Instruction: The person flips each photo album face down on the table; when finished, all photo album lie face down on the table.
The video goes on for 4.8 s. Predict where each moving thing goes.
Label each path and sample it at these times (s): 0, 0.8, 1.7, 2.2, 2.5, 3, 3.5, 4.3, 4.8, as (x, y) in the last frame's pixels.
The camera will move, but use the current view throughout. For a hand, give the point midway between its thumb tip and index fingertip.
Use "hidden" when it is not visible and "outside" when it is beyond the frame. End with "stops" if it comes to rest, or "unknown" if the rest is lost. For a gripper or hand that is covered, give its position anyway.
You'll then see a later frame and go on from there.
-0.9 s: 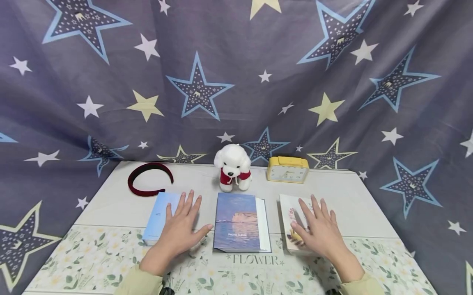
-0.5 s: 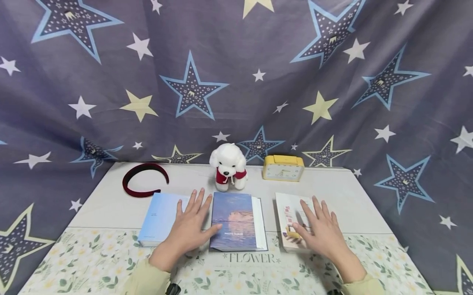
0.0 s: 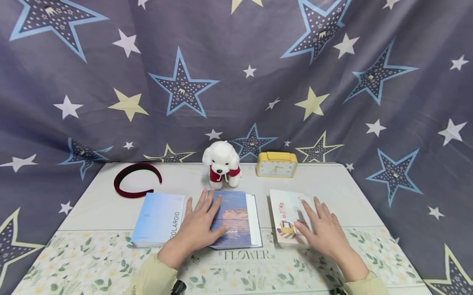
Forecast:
left hand: (220, 210) (275, 221) (295, 237) (292, 233) (289, 232) (290, 232) (290, 222) (291, 208) (282, 207)
right hand: (295, 210) (306, 218) (305, 222) (310, 218) (316, 215) (323, 212) (322, 211) (297, 210) (291, 215)

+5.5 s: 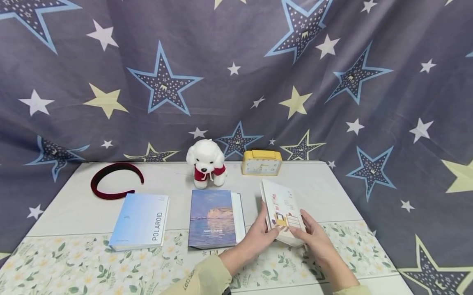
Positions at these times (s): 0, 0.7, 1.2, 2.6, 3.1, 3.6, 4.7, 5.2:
left hand: (266, 212) (265, 220) (266, 227) (226, 221) (215, 224) (212, 225) (208, 220) (211, 216)
right hand: (290, 216) (289, 220) (286, 222) (250, 219) (233, 224) (228, 227) (241, 215) (242, 210)

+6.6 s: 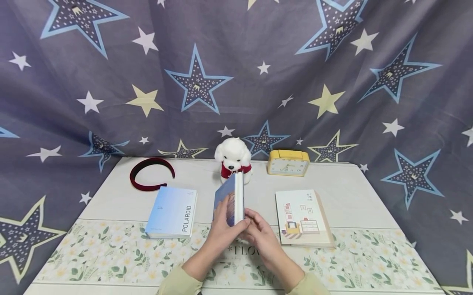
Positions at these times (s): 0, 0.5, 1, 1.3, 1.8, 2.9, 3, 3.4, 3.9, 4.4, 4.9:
left hand: (233, 205) (223, 202) (215, 202) (213, 202) (212, 207) (217, 219) (217, 221) (215, 220) (199, 210) (167, 203) (167, 208)
right hand: (238, 213) (234, 218) (234, 221) (241, 220) (247, 218) (246, 224) (246, 224) (241, 219) (230, 217) (206, 220) (189, 226)

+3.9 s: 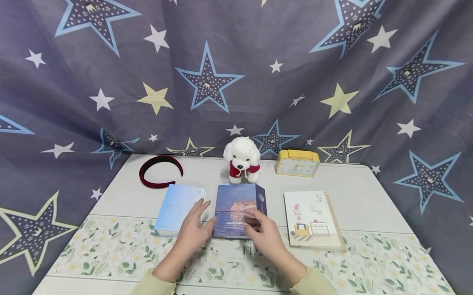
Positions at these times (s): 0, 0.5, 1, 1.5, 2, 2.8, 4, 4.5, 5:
left hand: (208, 208) (176, 202) (176, 206) (176, 208) (178, 208) (176, 205) (180, 204) (187, 207) (183, 203)
right hand: (239, 216) (215, 219) (198, 225) (192, 228) (187, 229) (193, 220) (201, 211) (199, 210) (192, 211)

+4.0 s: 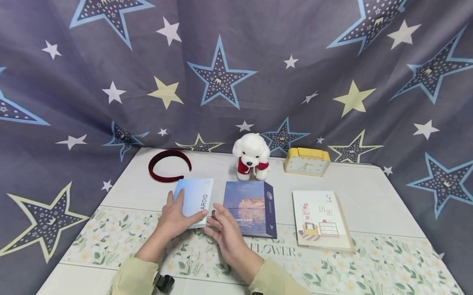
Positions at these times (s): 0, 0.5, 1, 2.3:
left hand: (189, 199) (196, 202) (192, 199) (166, 190)
right hand: (211, 207) (209, 206) (201, 207) (197, 212)

